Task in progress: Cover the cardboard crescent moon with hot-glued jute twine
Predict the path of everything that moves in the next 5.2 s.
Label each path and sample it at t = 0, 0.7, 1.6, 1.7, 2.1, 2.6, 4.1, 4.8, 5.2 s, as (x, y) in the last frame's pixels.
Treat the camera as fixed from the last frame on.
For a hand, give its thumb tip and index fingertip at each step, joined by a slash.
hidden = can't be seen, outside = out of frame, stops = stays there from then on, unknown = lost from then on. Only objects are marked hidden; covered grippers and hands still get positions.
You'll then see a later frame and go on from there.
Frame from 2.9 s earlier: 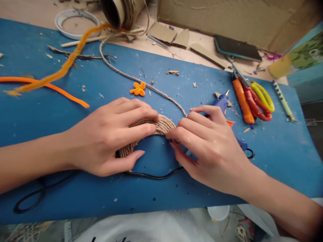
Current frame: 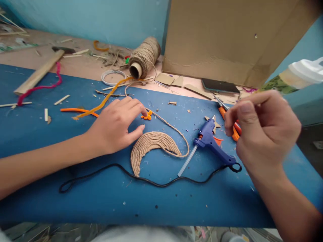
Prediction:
twine-covered cardboard crescent: (149, 141) (149, 141) (149, 141) (149, 141) (149, 141) (149, 141) (153, 139) (139, 116) (143, 127)
small cardboard scrap: (178, 81) (178, 82) (164, 139) (163, 140) (161, 145) (160, 143) (176, 85) stops
red and yellow scissors: (226, 110) (226, 110) (226, 110) (226, 110) (226, 110) (226, 110) (226, 110) (226, 110) (233, 117)
left hand: (143, 125)/(145, 120) (180, 87)/(175, 79) (158, 138)/(161, 139) (157, 136)/(161, 138) (155, 138)/(156, 141) (155, 139)/(158, 139) (149, 147)/(146, 134) (138, 108)/(147, 104) (132, 129)/(143, 121)
right hand: (230, 103)/(236, 117) (235, 98)/(236, 98) (176, 143)/(176, 150) (174, 144)/(171, 146) (167, 146)/(168, 153) (168, 146)/(169, 154) (205, 132)/(206, 127) (211, 133)/(215, 123) (240, 129)/(243, 124)

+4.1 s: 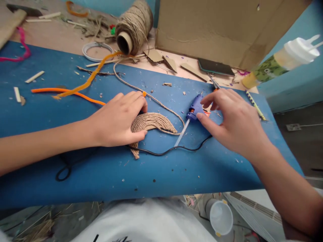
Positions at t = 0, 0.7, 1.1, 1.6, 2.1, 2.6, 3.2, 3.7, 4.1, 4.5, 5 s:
twine-covered cardboard crescent: (149, 121) (132, 96) (137, 108) (129, 57) outside (139, 9) (145, 82) (145, 93) (146, 102) (145, 97) (143, 98)
red and yellow scissors: (215, 84) (215, 84) (228, 100) (299, 71) (237, 128) (231, 140) (234, 142) (219, 147) (222, 149) (211, 149) (211, 152)
left hand: (145, 129)/(141, 116) (130, 86)/(141, 83) (125, 110)/(137, 103) (122, 54)/(111, 65) outside (141, 26)/(117, 55) (146, 85)/(143, 97) (152, 102)/(146, 108) (156, 113)/(144, 114) (155, 108)/(143, 112) (153, 111)/(143, 113)
right hand: (200, 112)/(202, 107) (206, 114)/(210, 104) (232, 111)/(235, 106) (247, 101)/(255, 86) (203, 136)/(223, 137) (207, 160)/(199, 157) (206, 168)/(209, 161) (187, 178)/(206, 160) (199, 180)/(201, 168) (185, 187)/(207, 166) (182, 181)/(207, 166)

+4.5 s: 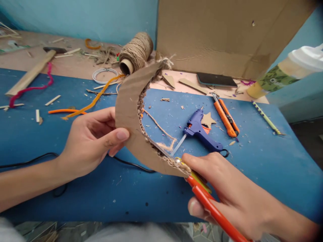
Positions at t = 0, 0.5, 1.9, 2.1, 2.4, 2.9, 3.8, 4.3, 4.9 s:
twine-covered cardboard crescent: (130, 121) (128, 122) (125, 120) (122, 118) (115, 113) (122, 115) (106, 152) (151, 124) (156, 133)
red and yellow scissors: (192, 180) (194, 183) (189, 181) (194, 183) (197, 171) (237, 89) (205, 86) stops
blue hot glue gun: (198, 128) (198, 128) (198, 128) (198, 128) (198, 128) (198, 128) (198, 128) (197, 129) (253, 130)
jute twine strand: (158, 125) (158, 125) (158, 125) (158, 125) (158, 125) (158, 125) (143, 110) (144, 98) (144, 98)
left hand: (136, 134)/(131, 133) (133, 138)/(132, 134) (129, 132)/(126, 133) (127, 134)/(127, 136) (124, 131)/(126, 131) (123, 114)/(117, 107) (116, 142)/(110, 144) (142, 136)/(153, 121) (147, 164)/(159, 129)
right hand: (169, 221)/(202, 193) (168, 212)/(202, 193) (164, 218)/(196, 187) (170, 222)/(201, 191) (181, 199)/(203, 183) (216, 93)/(238, 104) (165, 119)/(165, 122) (195, 138)/(204, 129) (232, 140)/(239, 128)

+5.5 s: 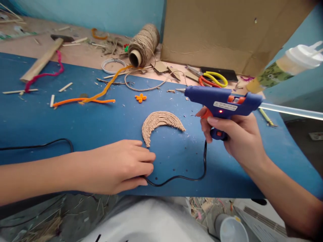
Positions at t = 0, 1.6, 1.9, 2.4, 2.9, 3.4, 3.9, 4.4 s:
blue hot glue gun: (222, 102) (214, 122) (213, 125) (219, 127) (217, 131) (212, 129) stops
twine moon ornament with flowers: (116, 46) hidden (123, 35) (125, 43) (146, 81) (149, 89) (149, 92) (151, 88)
right hand: (204, 119)/(202, 121) (192, 127)/(196, 133) (191, 131)/(195, 135) (194, 132)/(198, 136) (197, 133)/(208, 143) (195, 132)/(203, 140) stops

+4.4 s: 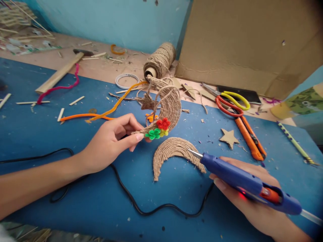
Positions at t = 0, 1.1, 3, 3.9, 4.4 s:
blue hot glue gun: (247, 183) (238, 181) (216, 185) (217, 184) (218, 185)
twine moon ornament with flowers: (166, 112) (147, 80) (137, 84) stops
left hand: (147, 135)/(136, 136) (134, 108)/(124, 109) (153, 162)/(159, 167) (153, 161)/(161, 167) (153, 161)/(154, 168)
right hand: (216, 172)/(231, 191) (210, 171)/(222, 188) (197, 186)/(211, 187) stops

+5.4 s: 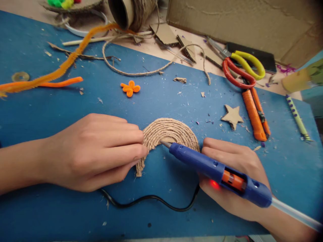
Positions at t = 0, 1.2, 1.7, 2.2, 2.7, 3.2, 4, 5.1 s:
blue hot glue gun: (220, 173) (219, 173) (221, 172) (221, 172) (222, 171) (223, 170) (226, 170) (231, 170)
right hand: (191, 173)/(210, 176) (192, 171)/(212, 176) (194, 172)/(213, 178) (193, 172)/(212, 178) (196, 171)/(213, 178) (197, 170)/(212, 177) (200, 168)/(215, 178) (203, 169)/(221, 179)

